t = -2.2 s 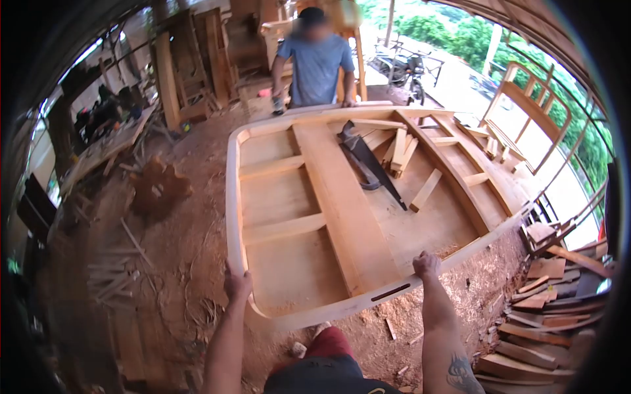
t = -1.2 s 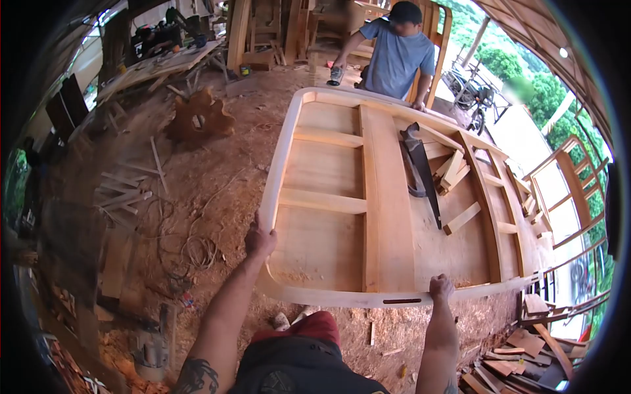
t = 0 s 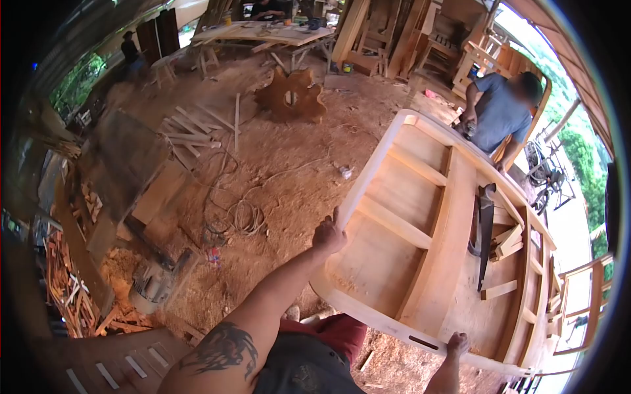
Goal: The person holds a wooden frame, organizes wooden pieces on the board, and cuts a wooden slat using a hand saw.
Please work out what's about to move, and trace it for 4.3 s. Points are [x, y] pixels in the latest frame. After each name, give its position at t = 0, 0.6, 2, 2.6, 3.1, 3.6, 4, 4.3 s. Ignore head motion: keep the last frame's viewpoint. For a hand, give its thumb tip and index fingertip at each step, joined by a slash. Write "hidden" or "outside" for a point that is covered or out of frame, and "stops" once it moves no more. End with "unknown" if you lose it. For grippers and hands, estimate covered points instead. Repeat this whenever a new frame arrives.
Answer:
left hand: [342, 232]/[334, 206] [342, 235]/[333, 209] [341, 217]/[335, 199] [332, 220]/[323, 200] [339, 225]/[328, 203] [343, 232]/[337, 205] [344, 230]/[336, 206] [344, 231]/[333, 210]
right hand: [457, 334]/[457, 337] [459, 332]/[458, 336] [347, 216]/[353, 215] [360, 224]/[367, 222] [440, 303]/[447, 304] [462, 343]/[474, 356] stops

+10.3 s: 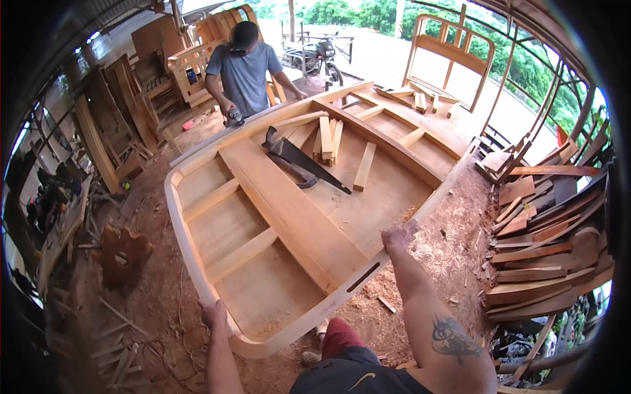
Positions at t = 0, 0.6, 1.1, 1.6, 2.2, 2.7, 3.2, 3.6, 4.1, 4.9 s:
hand saw with dark blade: [303, 161] [303, 161] [303, 161] [303, 161] [303, 161] [303, 161] [303, 161] [296, 159] [302, 148] [318, 184]
short pale wooden slat: [325, 137] [325, 137] [325, 137] [326, 135] [324, 134] [332, 231] [315, 283] [304, 312] [306, 319] [312, 309]
left hand: [218, 303]/[202, 303] [220, 302]/[203, 301] [232, 319]/[215, 315] [283, 327]/[276, 322] [289, 293]/[273, 287] [334, 258]/[313, 241] [323, 303]/[301, 301] [322, 314]/[298, 304] [323, 318]/[303, 304] [301, 207]/[285, 191]
right hand: [389, 231]/[404, 225] [385, 230]/[394, 218] [335, 169]/[332, 172] [328, 154]/[326, 157] [339, 149]/[338, 157] [340, 214]/[340, 227] [327, 170]/[331, 166] [320, 173]/[319, 174] [323, 144]/[320, 144] [338, 165]/[335, 174]

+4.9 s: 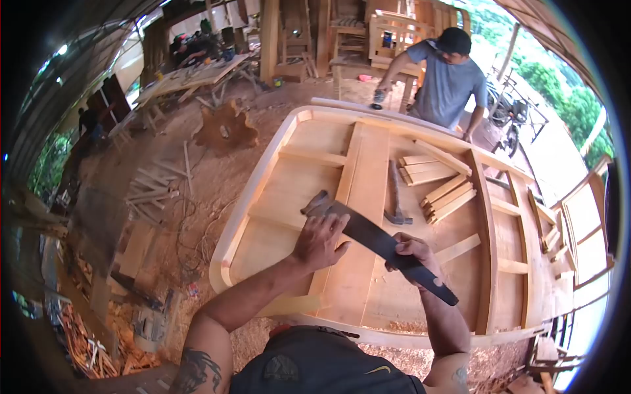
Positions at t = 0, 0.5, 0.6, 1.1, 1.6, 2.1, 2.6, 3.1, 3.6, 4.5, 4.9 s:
hand saw with dark blade: [375, 239] [290, 122] [294, 147] [313, 203] [377, 240] [485, 310] [526, 342] [534, 337] [526, 339] [519, 357] [517, 358]
short pale wooden slat: [281, 306] [281, 306] [281, 306] [281, 306] [281, 306] [348, 324] [500, 332] [500, 326] [495, 328] [489, 333] [490, 334]
left hand: [344, 241]/[343, 217] [321, 153]/[309, 165] [309, 150]/[306, 158] [303, 194]/[305, 196] [289, 300]/[289, 266] [350, 338]/[348, 317] [489, 340]/[494, 323] [492, 334]/[495, 318] [504, 315]/[493, 312] stops
right hand: [401, 245]/[392, 248] [373, 247]/[384, 222] [354, 265]/[369, 232] [370, 278]/[390, 256] [393, 320]/[412, 302] [465, 366]/[476, 355] [502, 387]/[504, 380] [512, 382]/[511, 378] [521, 376]/[526, 364] [517, 384]/[522, 371] [515, 384]/[521, 372]

